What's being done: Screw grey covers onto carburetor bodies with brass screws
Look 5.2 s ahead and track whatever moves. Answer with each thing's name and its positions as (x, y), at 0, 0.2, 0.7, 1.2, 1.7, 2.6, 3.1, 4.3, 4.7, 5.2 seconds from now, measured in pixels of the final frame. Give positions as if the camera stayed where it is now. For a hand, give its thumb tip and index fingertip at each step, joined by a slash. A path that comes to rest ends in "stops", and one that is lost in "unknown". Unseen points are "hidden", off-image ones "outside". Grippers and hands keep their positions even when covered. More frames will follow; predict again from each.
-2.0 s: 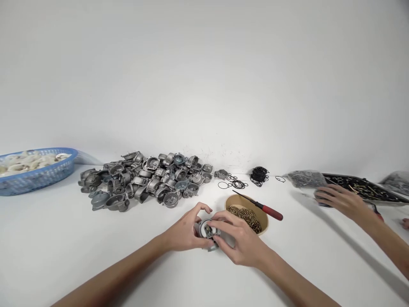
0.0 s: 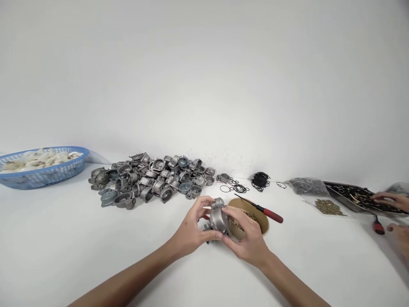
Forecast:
grey metal carburetor body: (210, 230) (211, 228) (212, 230) (214, 231) (214, 231) (214, 231) (214, 231) (217, 232) stops
brass screw: hidden hidden hidden hidden hidden hidden (235, 217) (224, 217) (230, 216) (226, 222)
left hand: (224, 235)/(214, 202) (222, 242)/(212, 205) (215, 240)/(212, 203) (212, 240)/(216, 212) (211, 239)/(217, 215) (211, 238)/(217, 215) (217, 236)/(218, 218) (205, 228)/(213, 228) (207, 225)/(212, 223) (208, 227)/(212, 227)
right hand: (221, 233)/(222, 210) (226, 232)/(221, 212) (226, 236)/(218, 218) (232, 226)/(232, 227) (233, 232)/(246, 236) (241, 228)/(246, 235) (235, 220)/(235, 224) (233, 225)/(228, 226) (236, 219)/(230, 221) (232, 220)/(227, 222)

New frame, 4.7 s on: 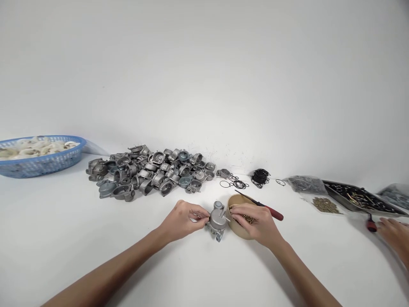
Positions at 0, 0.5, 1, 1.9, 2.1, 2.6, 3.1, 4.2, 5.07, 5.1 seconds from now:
red-handled screwdriver: (266, 208) (266, 208) (266, 208) (274, 167) (251, 194) (236, 196) (236, 198) (231, 193) stops
brass screw: (230, 211) (226, 217) (228, 224) (222, 226) (220, 230) (222, 227) stops
left hand: (207, 220)/(212, 218) (207, 221)/(211, 221) (222, 241)/(223, 212) (218, 237)/(222, 216) (215, 239)/(219, 217) stops
right hand: (236, 215)/(230, 216) (232, 215)/(227, 217) (231, 222)/(228, 226) (274, 173)/(270, 170) (261, 193)/(257, 195) (247, 196)/(242, 198) (244, 196)/(239, 198) (229, 197)/(220, 176) stops

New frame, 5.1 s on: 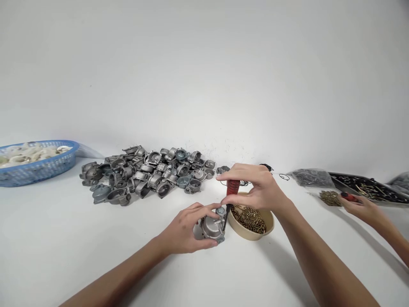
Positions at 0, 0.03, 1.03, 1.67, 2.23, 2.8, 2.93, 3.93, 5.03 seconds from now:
red-handled screwdriver: (230, 200) (231, 200) (230, 200) (231, 200) (231, 198) (232, 206) (227, 210) (225, 221) (217, 210)
brass screw: hidden hidden (202, 227) hidden hidden hidden (214, 242) stops
left hand: (215, 244)/(218, 219) (216, 245)/(218, 219) (217, 249)/(218, 219) (217, 251)/(222, 221) (217, 253)/(221, 221) (218, 255)/(214, 216) (219, 259)/(216, 216) (216, 244)/(221, 220) (217, 245)/(223, 218)
right hand: (226, 201)/(219, 180) (227, 200)/(218, 180) (231, 196)/(220, 176) (230, 200)/(221, 181) (229, 198)/(223, 180) (234, 207)/(228, 181) (227, 210)/(222, 185) (231, 220)/(218, 209) (220, 209)/(210, 191)

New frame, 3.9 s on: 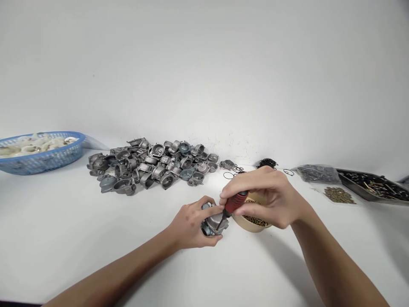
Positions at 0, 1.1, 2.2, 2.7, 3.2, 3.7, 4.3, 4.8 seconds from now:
red-handled screwdriver: (228, 211) (221, 200) (223, 204) (222, 203) stops
right hand: (234, 209)/(221, 198) (223, 199)/(214, 181) (225, 206)/(214, 185) (224, 201)/(211, 180) (226, 200)/(217, 184) (228, 202)/(214, 182) (226, 206)/(214, 185) (226, 203)/(214, 180)

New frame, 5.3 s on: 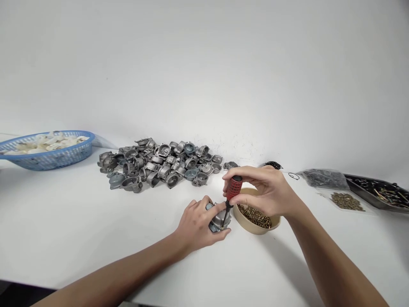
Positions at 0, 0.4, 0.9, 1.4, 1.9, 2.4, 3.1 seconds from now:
grey metal carburetor body: (219, 222) (218, 219) (216, 217) (215, 217) (214, 214) stops
grey metal cover: (221, 217) (220, 214) (218, 211) stops
red-handled screwdriver: (230, 200) (229, 196) (227, 191) (224, 193) (252, 174) (266, 198) (261, 211)
left hand: (226, 228)/(225, 206) (225, 224)/(221, 202) (224, 222)/(221, 200) (224, 224)/(221, 201) (220, 221)/(220, 195) (221, 226)/(216, 189) (213, 230)/(214, 186)
right hand: (232, 199)/(224, 179) (229, 195)/(222, 175) (225, 190)/(222, 169) (226, 193)/(221, 175) (256, 173)/(266, 165) (267, 198)/(262, 193) (215, 226)/(209, 194)

